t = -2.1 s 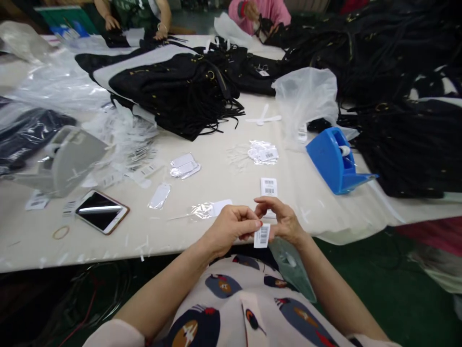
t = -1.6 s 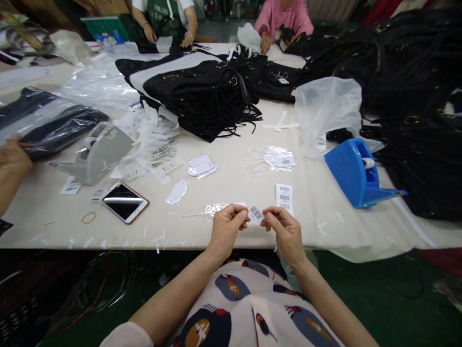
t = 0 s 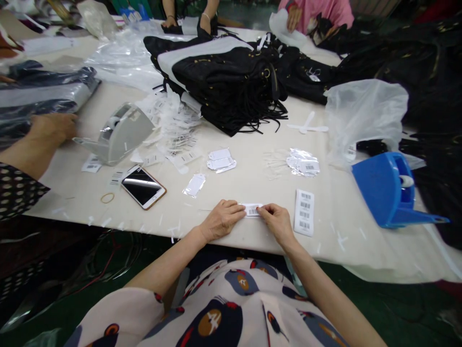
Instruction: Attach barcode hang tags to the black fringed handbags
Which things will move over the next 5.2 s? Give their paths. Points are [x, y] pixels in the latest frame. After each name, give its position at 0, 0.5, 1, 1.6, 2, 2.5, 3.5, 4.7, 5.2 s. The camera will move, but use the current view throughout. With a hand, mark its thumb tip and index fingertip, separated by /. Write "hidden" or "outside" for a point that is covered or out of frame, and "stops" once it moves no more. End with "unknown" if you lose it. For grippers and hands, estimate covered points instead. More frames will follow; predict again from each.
white hang tag in clear sleeve: [247, 209] [248, 210] [247, 207] [246, 208] [250, 210] [251, 210] [260, 211] [307, 165] [307, 165]
white hang tag in clear sleeve: [220, 158] [220, 158] [220, 158] [220, 158] [220, 158] [220, 158] [220, 158] [220, 158] [243, 165]
left hand: [238, 218]/[247, 215] [238, 219]/[248, 215] [239, 219]/[248, 214] [240, 219]/[249, 215] [240, 216]/[246, 213] [240, 213]/[239, 206] [262, 216]/[259, 206] [218, 160]/[214, 151] [244, 171]/[237, 169]
right hand: [260, 207]/[259, 213] [259, 208]/[259, 214] [256, 217]/[251, 208] [249, 222]/[249, 207] [263, 220]/[262, 209] [258, 215]/[258, 206] [268, 216]/[269, 209] [314, 200]/[312, 196] [281, 196]/[281, 186]

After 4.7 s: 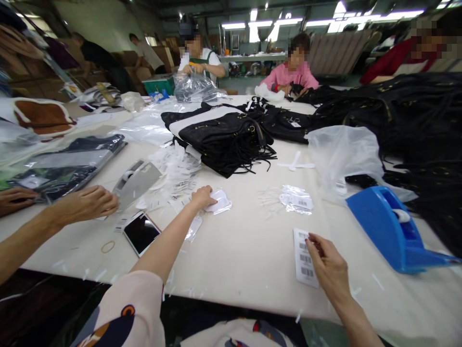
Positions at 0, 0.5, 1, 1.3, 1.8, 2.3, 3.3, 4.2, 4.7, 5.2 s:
white hang tag in clear sleeve: [217, 200] [234, 209] [256, 248] [263, 253] [257, 256] [248, 262] [250, 263] [250, 267] stops
strip of barcode stickers: [305, 257] [305, 257] [305, 257] [305, 257] [305, 257] [305, 257] [306, 254] [314, 265] [304, 285] [295, 278]
left hand: [215, 202]/[211, 194] [235, 215]/[229, 213] [252, 250]/[246, 258] [257, 255]/[251, 259] [250, 256]/[246, 262] [227, 259]/[224, 265] [232, 263]/[240, 267] [293, 268]/[288, 249] [312, 274]/[309, 272] [304, 270]/[300, 276]
right hand: [309, 243]/[308, 236] [270, 241]/[270, 229] [267, 241]/[266, 242] [263, 250]/[264, 252] [273, 249]/[273, 254] [263, 257]/[264, 265] [302, 243]/[315, 234] [319, 253]/[316, 253] [308, 272]/[301, 255] [303, 266]/[295, 263]

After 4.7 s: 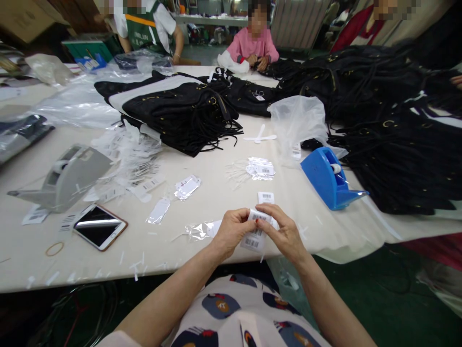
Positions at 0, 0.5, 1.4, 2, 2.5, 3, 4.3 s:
strip of barcode stickers: [256, 231] [251, 228] [264, 224] [261, 217] stops
barcode sticker: hidden hidden [284, 232] [267, 239] [250, 219] [243, 215] [243, 221]
left hand: [263, 222]/[262, 221] [259, 221]/[257, 227] [267, 213]/[267, 213] [266, 225]/[262, 229] [244, 209]/[244, 214] [236, 208]/[237, 213] [239, 215]/[240, 219]
right hand: [261, 221]/[257, 210] [258, 218]/[253, 218] [293, 241]/[294, 199] [274, 248]/[272, 203] [262, 224]/[256, 221] [246, 223]/[245, 224] [293, 233]/[292, 234]

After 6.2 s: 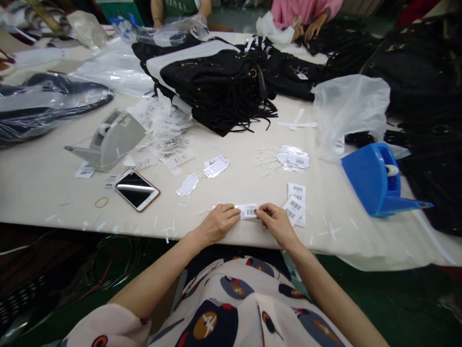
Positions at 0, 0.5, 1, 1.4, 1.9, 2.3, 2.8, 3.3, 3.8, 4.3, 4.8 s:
white hang tag in clear sleeve: [245, 211] [241, 211] [241, 210] [242, 209] [241, 210] [242, 212] [243, 211] [244, 216] [255, 212] [297, 159] [297, 159]
left hand: [234, 221]/[242, 219] [232, 221]/[240, 218] [233, 221]/[242, 217] [234, 222]/[243, 216] [234, 222]/[242, 216] [232, 212]/[240, 209] [230, 215]/[229, 207] [246, 220]/[244, 211] [256, 216]/[254, 208] [228, 182]/[230, 177] [217, 172]/[214, 165]
right hand: [257, 209]/[258, 215] [251, 209]/[252, 215] [251, 209]/[251, 215] [252, 210]/[254, 210] [244, 225]/[243, 211] [253, 215]/[253, 204] [254, 213]/[255, 206] [251, 216]/[252, 212] [256, 216]/[254, 206] [311, 167]/[311, 168] [314, 208]/[314, 203]

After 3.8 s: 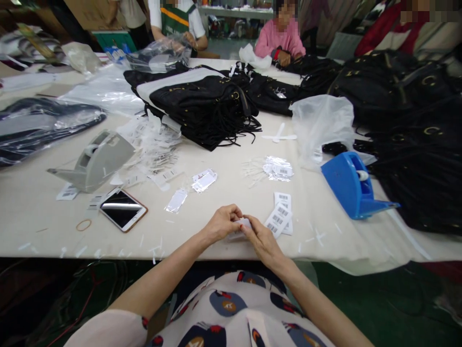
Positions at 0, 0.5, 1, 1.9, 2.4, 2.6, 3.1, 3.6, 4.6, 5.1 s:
white hang tag in clear sleeve: [243, 224] [280, 170] stops
white hang tag in clear sleeve: [204, 179] [204, 179] [207, 177] [244, 209] [248, 209] [243, 215] [228, 229] [226, 231] [234, 228] [244, 226]
left hand: [244, 228]/[242, 220] [216, 196]/[218, 190] [205, 186]/[202, 180] [242, 215]/[240, 220] [247, 214]/[246, 214] [244, 214]/[242, 218] [220, 228]/[214, 234] [210, 231]/[204, 236] [217, 241]/[231, 235] [238, 233]/[243, 222]
right hand: [244, 228]/[242, 218] [292, 176]/[294, 177] [297, 216]/[298, 210] [254, 202]/[253, 202] [247, 211]/[246, 213] [254, 209]/[249, 214] [241, 221]/[243, 226] [241, 223]/[244, 229] [267, 219]/[270, 213] [285, 216]/[289, 208]

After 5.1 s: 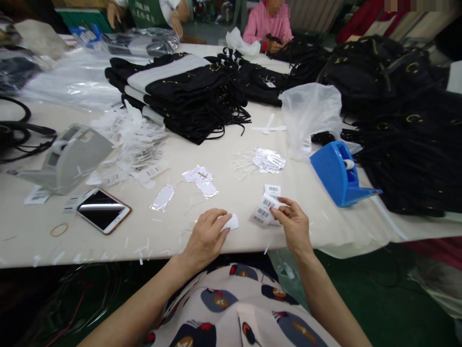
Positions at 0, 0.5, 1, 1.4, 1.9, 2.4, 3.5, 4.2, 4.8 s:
strip of barcode stickers: [265, 211] [262, 221] [255, 226] [253, 228] [270, 206] [267, 209] stops
white hang tag in clear sleeve: [228, 222] [214, 226] stops
barcode sticker: hidden hidden hidden hidden [283, 224] [268, 239] [244, 210] [236, 217] [230, 215]
left hand: [226, 228]/[232, 216] [264, 228]/[264, 227] [262, 226]/[260, 230] [261, 226]/[261, 230] [271, 213]/[269, 201] [268, 223]/[269, 226] [240, 202]/[238, 203] [234, 209]/[230, 209] [220, 217]/[224, 212]
right hand: [273, 208]/[277, 200] [265, 225]/[264, 206] [259, 225]/[254, 218] [263, 222]/[254, 221] [282, 225]/[303, 204] [271, 254]/[277, 203] [258, 216]/[256, 218] [299, 225]/[308, 229] [241, 216]/[239, 217]

